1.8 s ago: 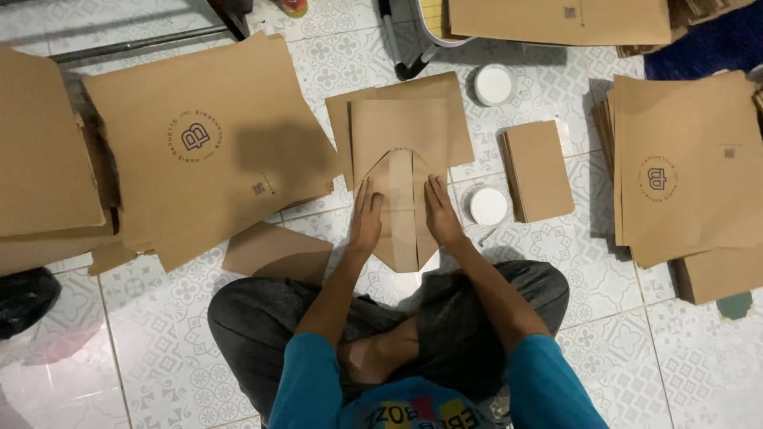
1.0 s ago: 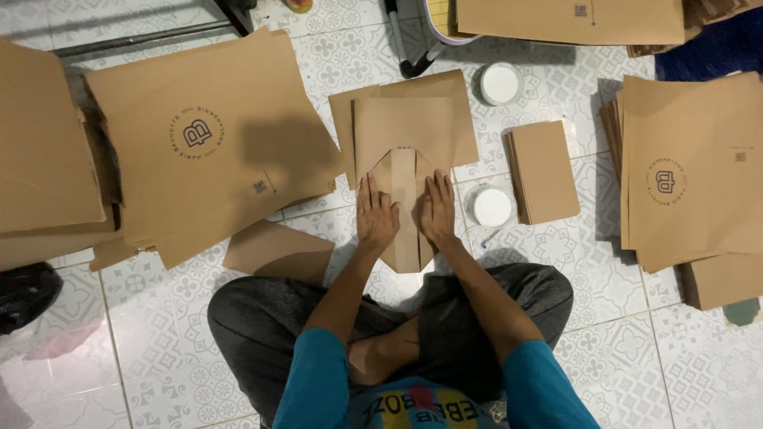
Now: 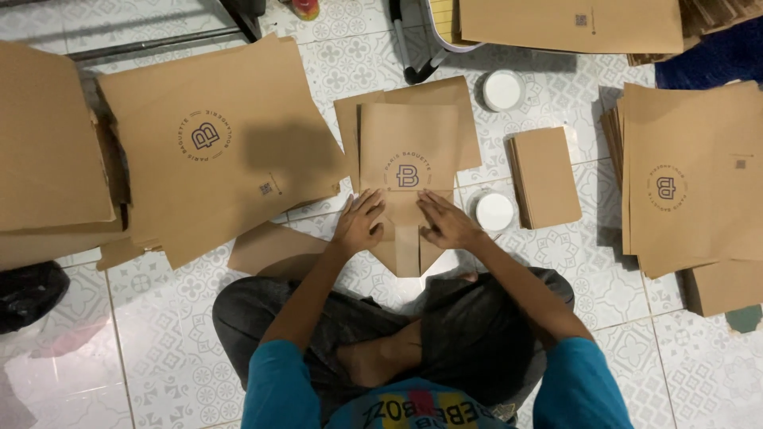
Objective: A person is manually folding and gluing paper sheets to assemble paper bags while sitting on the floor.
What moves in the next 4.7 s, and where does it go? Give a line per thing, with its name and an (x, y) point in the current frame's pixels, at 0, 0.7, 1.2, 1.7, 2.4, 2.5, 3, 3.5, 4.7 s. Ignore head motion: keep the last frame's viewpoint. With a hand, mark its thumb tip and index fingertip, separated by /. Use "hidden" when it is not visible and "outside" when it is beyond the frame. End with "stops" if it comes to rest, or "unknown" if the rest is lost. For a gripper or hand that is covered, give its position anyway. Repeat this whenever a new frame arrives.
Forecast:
rectangular cardboard insert: (281, 253) (281, 253) (281, 253) (289, 253) (284, 270) (297, 270) (336, 253) (367, 233) (423, 220)
left hand: (382, 226)/(385, 203) (370, 208)/(366, 203) (391, 230)/(375, 202) (318, 255)/(299, 233) (281, 249)/(264, 235) (269, 242)/(242, 235) (306, 244)/(301, 232) (334, 227)/(325, 217) (408, 244)/(404, 222)
right hand: (423, 231)/(417, 202) (433, 213)/(434, 193) (413, 221)/(414, 200) (327, 261)/(339, 240) (335, 240)/(335, 235) (353, 233)/(356, 225) (418, 231)/(420, 217) (416, 237)/(430, 187) (403, 224)/(436, 182)

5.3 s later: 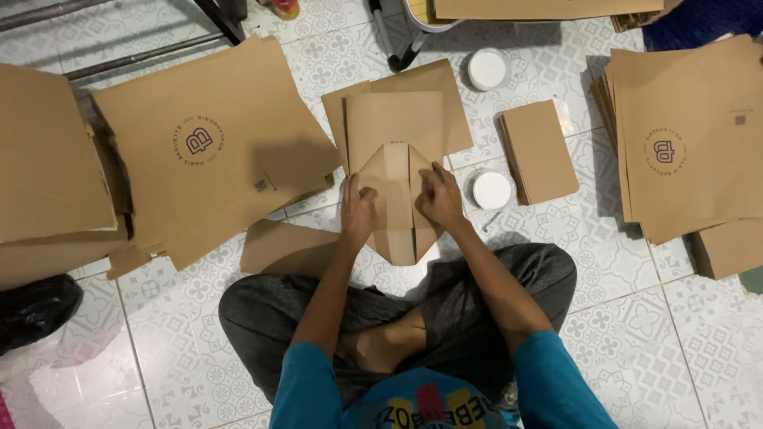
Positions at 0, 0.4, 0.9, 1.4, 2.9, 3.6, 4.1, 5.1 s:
left hand: (373, 200)/(375, 194) (375, 194)/(377, 185) (375, 203)/(377, 190) (381, 197)/(372, 182) (382, 211)/(374, 177) (397, 224)/(384, 172) stops
right hand: (424, 193)/(421, 171) (421, 193)/(417, 181) (427, 200)/(426, 181) (424, 189)/(427, 174) (417, 212)/(411, 177) (408, 215)/(401, 169) (405, 208)/(404, 173) (406, 224)/(403, 175)

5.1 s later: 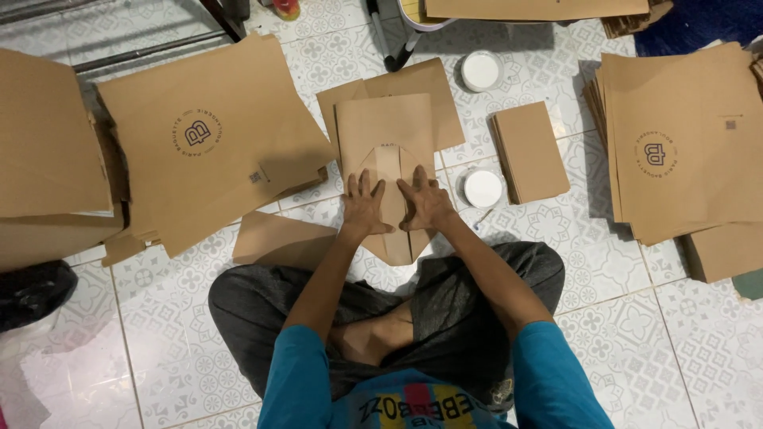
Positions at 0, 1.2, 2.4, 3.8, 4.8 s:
small thin glue brush: (483, 218) (483, 218) (483, 218) (489, 213) (496, 176)
left hand: (391, 230)/(381, 182) (386, 232)/(381, 182) (387, 206)/(372, 174) (376, 208)/(370, 194) (391, 221)/(368, 196)
right hand: (402, 229)/(400, 182) (399, 208)/(401, 171) (398, 213)/(408, 188) (493, 204)/(496, 195) (500, 170)/(507, 163)

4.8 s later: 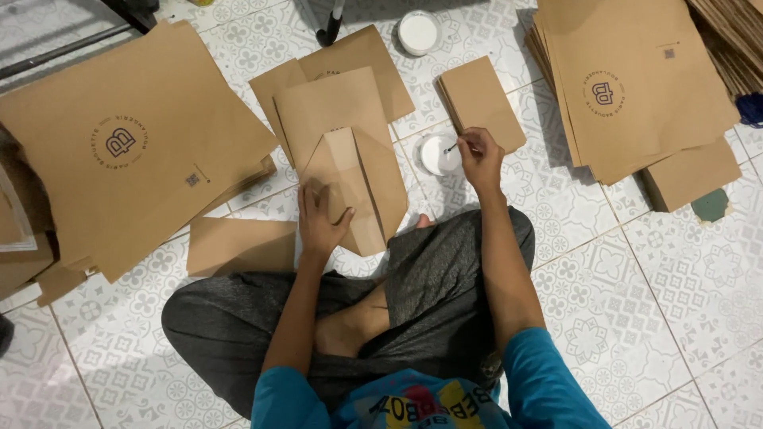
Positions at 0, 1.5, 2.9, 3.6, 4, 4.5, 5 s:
rectangular cardboard insert: (353, 191) (350, 190) (341, 185) (335, 187) stops
small thin glue brush: (454, 147) (460, 144) (455, 144) (454, 145) (454, 145) (455, 143) (333, 171)
left hand: (356, 210)/(329, 188) (350, 218)/(318, 195) (361, 224)/(359, 207) (362, 219)/(347, 210) (357, 218)/(342, 209) (355, 220)/(340, 210) (360, 223)/(341, 214)
right hand: (458, 140)/(464, 132) (470, 134)/(475, 123) (464, 135)/(470, 126) (459, 135)/(463, 127) (462, 134)/(467, 126) (468, 131)/(474, 122) (341, 164)/(339, 155)

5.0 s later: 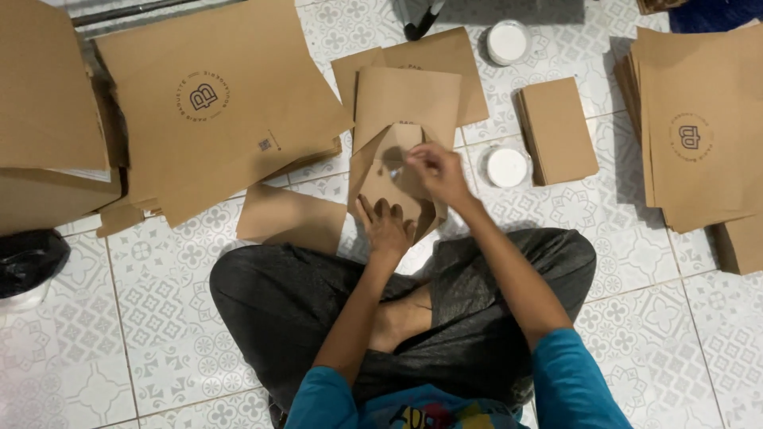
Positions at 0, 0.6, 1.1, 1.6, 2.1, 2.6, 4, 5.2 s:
small thin glue brush: (403, 166) (375, 165) (369, 179) (366, 184) (375, 162) (372, 188) (527, 148) (529, 153)
left hand: (413, 222)/(394, 210) (414, 225)/(393, 210) (413, 223)/(392, 209) (413, 223)/(392, 209) (414, 224)/(391, 207) (414, 227)/(391, 208) (417, 224)/(393, 208) (438, 204)/(413, 203)
right hand: (410, 161)/(411, 151) (377, 165)/(374, 161) (374, 172)/(373, 169) (372, 181)/(370, 174) (380, 159)/(378, 157) (378, 183)/(376, 176) (538, 145)/(542, 137) (540, 152)/(542, 147)

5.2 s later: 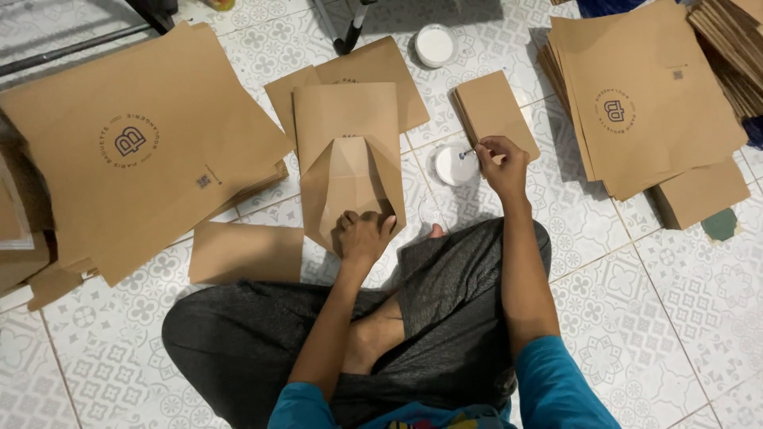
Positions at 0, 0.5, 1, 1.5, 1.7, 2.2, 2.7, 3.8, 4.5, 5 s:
small thin glue brush: (471, 151) (486, 143) (464, 152) (393, 198) (393, 198) (392, 204) (389, 196) (390, 192) (393, 191) (391, 181)
left hand: (393, 214)/(370, 216) (402, 215)/(363, 218) (407, 216)/(363, 219) stops
right hand: (480, 149)/(481, 144) (504, 132)/(509, 127) (484, 143)/(489, 138) (391, 200)/(393, 197) (391, 198)/(393, 197) (390, 207)/(392, 203) (390, 200)/(393, 197) (395, 196)/(396, 192) (395, 193)/(396, 192) (395, 185)/(392, 183)

